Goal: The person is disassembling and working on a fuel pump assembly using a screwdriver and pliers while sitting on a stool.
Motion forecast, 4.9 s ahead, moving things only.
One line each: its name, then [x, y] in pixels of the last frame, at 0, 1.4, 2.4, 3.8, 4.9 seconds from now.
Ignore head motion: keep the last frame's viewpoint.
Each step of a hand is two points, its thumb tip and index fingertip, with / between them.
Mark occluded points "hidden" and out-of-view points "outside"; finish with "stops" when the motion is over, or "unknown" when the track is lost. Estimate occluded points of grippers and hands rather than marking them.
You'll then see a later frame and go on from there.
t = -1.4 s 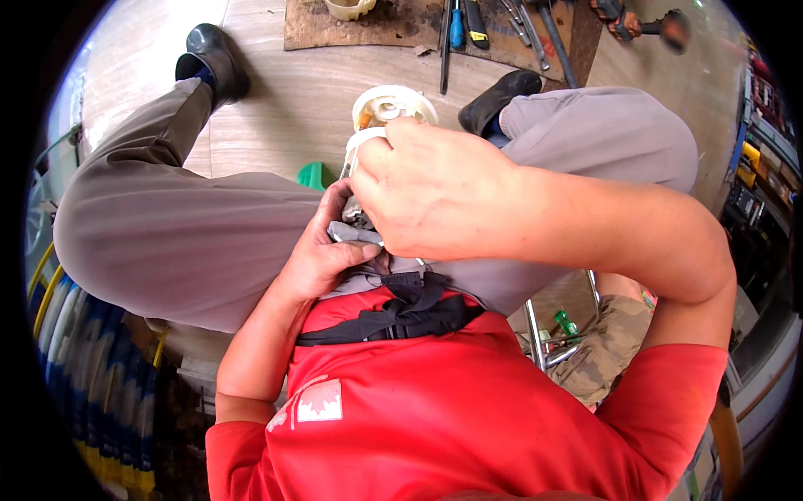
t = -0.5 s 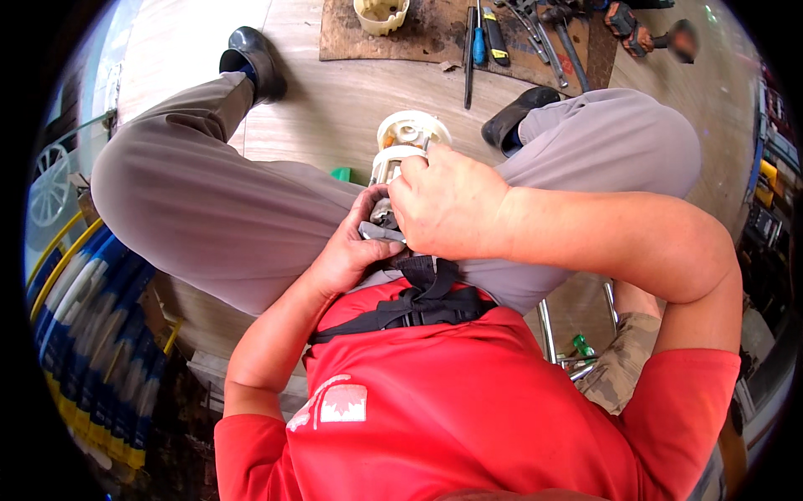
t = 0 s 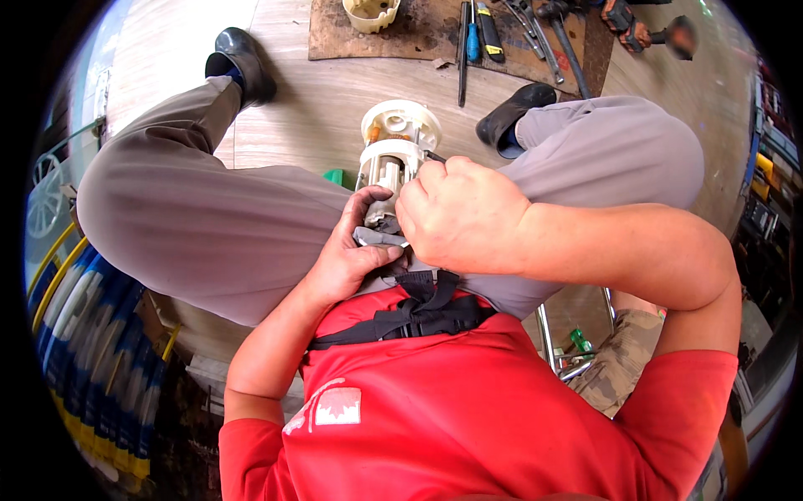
white fuel pump assembly: [391, 165] [380, 162] [377, 155] [366, 158] [355, 150]
left hand: [400, 250]/[388, 191] [403, 249]/[395, 195] [397, 245]/[378, 188] [399, 242]/[383, 186] [387, 238]/[357, 183]
right hand: [427, 228]/[430, 210] [430, 230]/[431, 211] [438, 209]/[436, 196] [431, 222]/[429, 207] [427, 212]/[428, 205]

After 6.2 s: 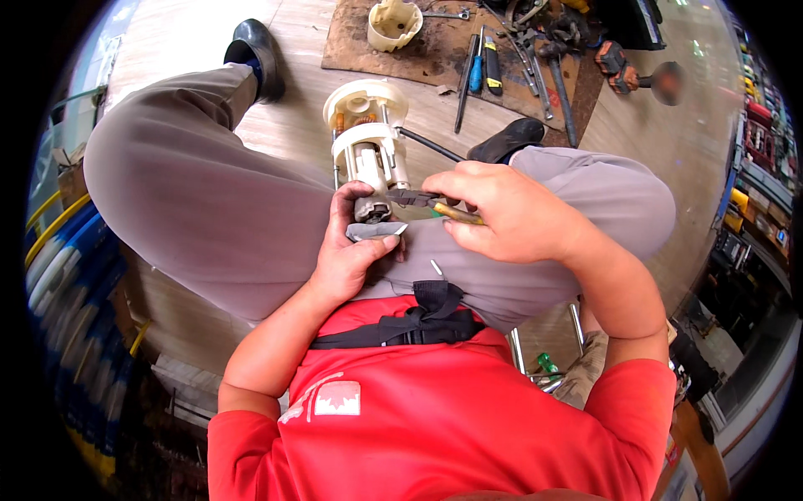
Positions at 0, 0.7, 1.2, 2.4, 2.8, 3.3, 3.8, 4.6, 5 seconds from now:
yellow-handled pliers: [433, 204] [417, 214] [414, 216] [411, 218] [409, 218] [409, 218] [402, 215] stops
left hand: [392, 239]/[368, 189] [395, 241]/[373, 191] [400, 243]/[384, 194] [392, 240]/[371, 191] [389, 239]/[364, 189] [383, 239]/[357, 190] [369, 234]/[347, 185] [383, 235]/[357, 187] [386, 234]/[365, 188]
right hand: [457, 229]/[434, 190] [445, 210]/[439, 196] [443, 216]/[437, 197] [437, 216]/[442, 210] [435, 223]/[436, 208] [427, 231]/[429, 207] [402, 233]/[414, 213] [437, 222]/[428, 191] [431, 207]/[426, 190]

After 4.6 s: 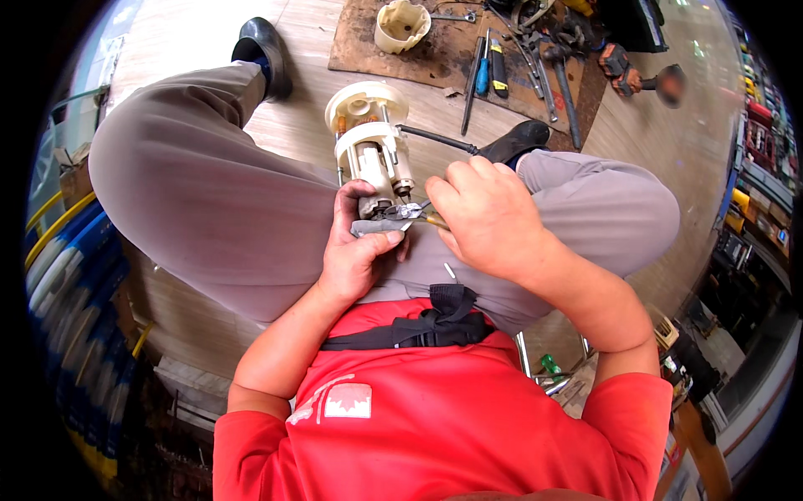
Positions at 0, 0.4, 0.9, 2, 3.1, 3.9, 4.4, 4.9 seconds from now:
white fuel pump assembly: [371, 149] [368, 150] [366, 152] [371, 142] [372, 149] [359, 138] stops
yellow-handled pliers: [419, 214] [418, 212] [419, 216] [426, 206] [416, 213] [441, 198] [443, 211] [435, 220]
left hand: [397, 237]/[370, 188] [399, 235]/[377, 190] [404, 239]/[386, 196] [391, 238]/[362, 186] [403, 237]/[383, 190] [391, 235]/[358, 187] [397, 237]/[364, 191] [402, 237]/[371, 191]
right hand: [450, 224]/[442, 193] [445, 209]/[441, 192] [448, 216]/[444, 200] [439, 222]/[447, 197] [444, 213]/[443, 199] [455, 217]/[462, 196] [459, 227]/[470, 205] [451, 237]/[461, 213]

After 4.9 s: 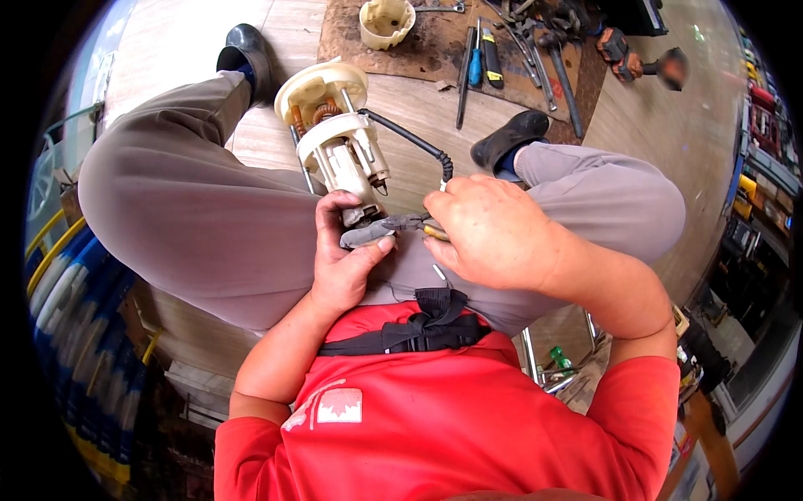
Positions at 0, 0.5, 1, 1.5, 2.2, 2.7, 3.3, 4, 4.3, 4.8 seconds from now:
white fuel pump assembly: [338, 142] [340, 126] [592, 17] [556, 41] [559, 54] [549, 42] [544, 58] [551, 61] [546, 62] [543, 60]
yellow-handled pliers: [422, 225] [526, 69] [593, 31] [643, 10] [643, 11] outside hidden hidden hidden [603, 4]
left hand: [389, 245]/[355, 199] [395, 254]/[355, 199] [516, 225]/[535, 129] [506, 168]/[507, 75] [522, 155]/[483, 97] [497, 122]/[482, 92] [502, 146]/[490, 125] [511, 145]/[497, 129] [507, 146]/[497, 126] [513, 147]/[487, 128]
right hand: [438, 243]/[449, 217] [482, 88]/[494, 87] [693, 7]/outside [595, 9]/outside [600, 12]/[625, 6] outside outside/[605, 4] outside/[610, 12] [578, 0]/[606, 12] outside/[607, 10]

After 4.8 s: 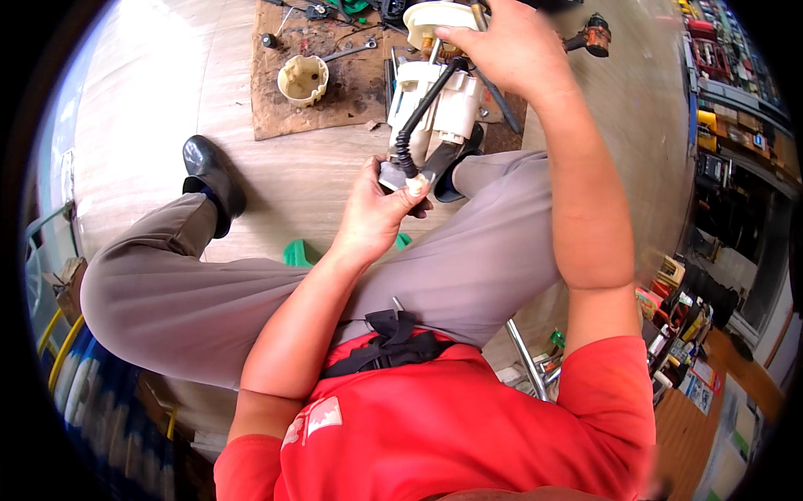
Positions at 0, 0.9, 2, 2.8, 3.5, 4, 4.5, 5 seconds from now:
white fuel pump assembly: [433, 93] [433, 77] [429, 80] [430, 85] [405, 104] [344, 139] [326, 110] [295, 119]
yellow-handled pliers: [478, 14] [495, 1] outside [487, 3] outside [268, 41] [398, 65] [442, 81]
left hand: [427, 182]/[405, 167] [425, 166]/[393, 149] [427, 169]/[397, 147] [427, 179]/[406, 159] [325, 124]/[313, 93] [320, 98]/[325, 78] [277, 96]/[323, 77] [250, 115]/[280, 93]
right hand: [448, 22]/[486, 17] [456, 21]/[492, 6] [454, 18]/outside [454, 15]/[490, 7] [402, 45]/outside [292, 80]/[305, 27] [431, 67]/[450, 67] [400, 80]/[411, 75]

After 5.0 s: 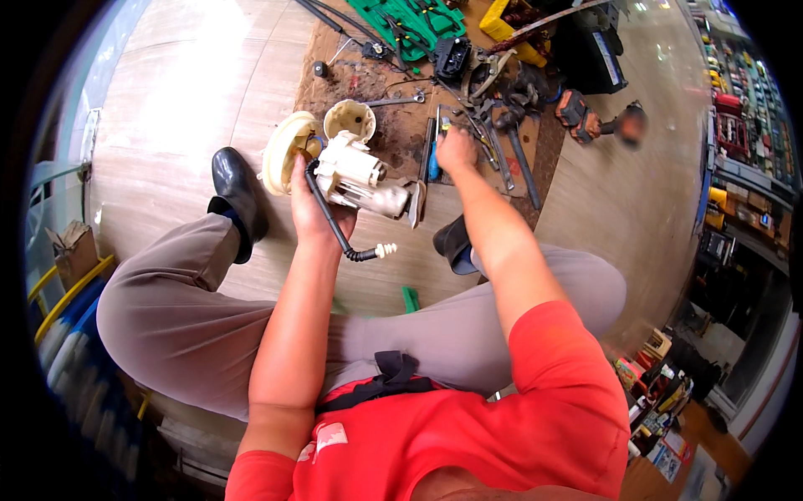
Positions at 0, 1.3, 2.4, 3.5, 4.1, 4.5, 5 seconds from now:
white fuel pump assembly: [341, 172] [312, 161] [347, 164] [401, 305] [404, 259] [405, 269] [395, 268]
blue-handled screwdriver: [434, 153] [442, 137] [565, 238] [511, 247] [563, 225] [549, 212] [537, 203]
left hand: [298, 156]/[330, 140] [276, 165]/[305, 133] [332, 166]/[380, 133] [380, 239]/[414, 242] [393, 220]/[400, 205] [408, 231]/[413, 221] [400, 217]/[404, 213]
right hand: [440, 139]/[452, 135] [429, 147]/[439, 150] [437, 164]/[470, 116] [435, 248]/[431, 205] [552, 247]/[547, 215] [548, 234]/[544, 220] [536, 223]/[532, 206]

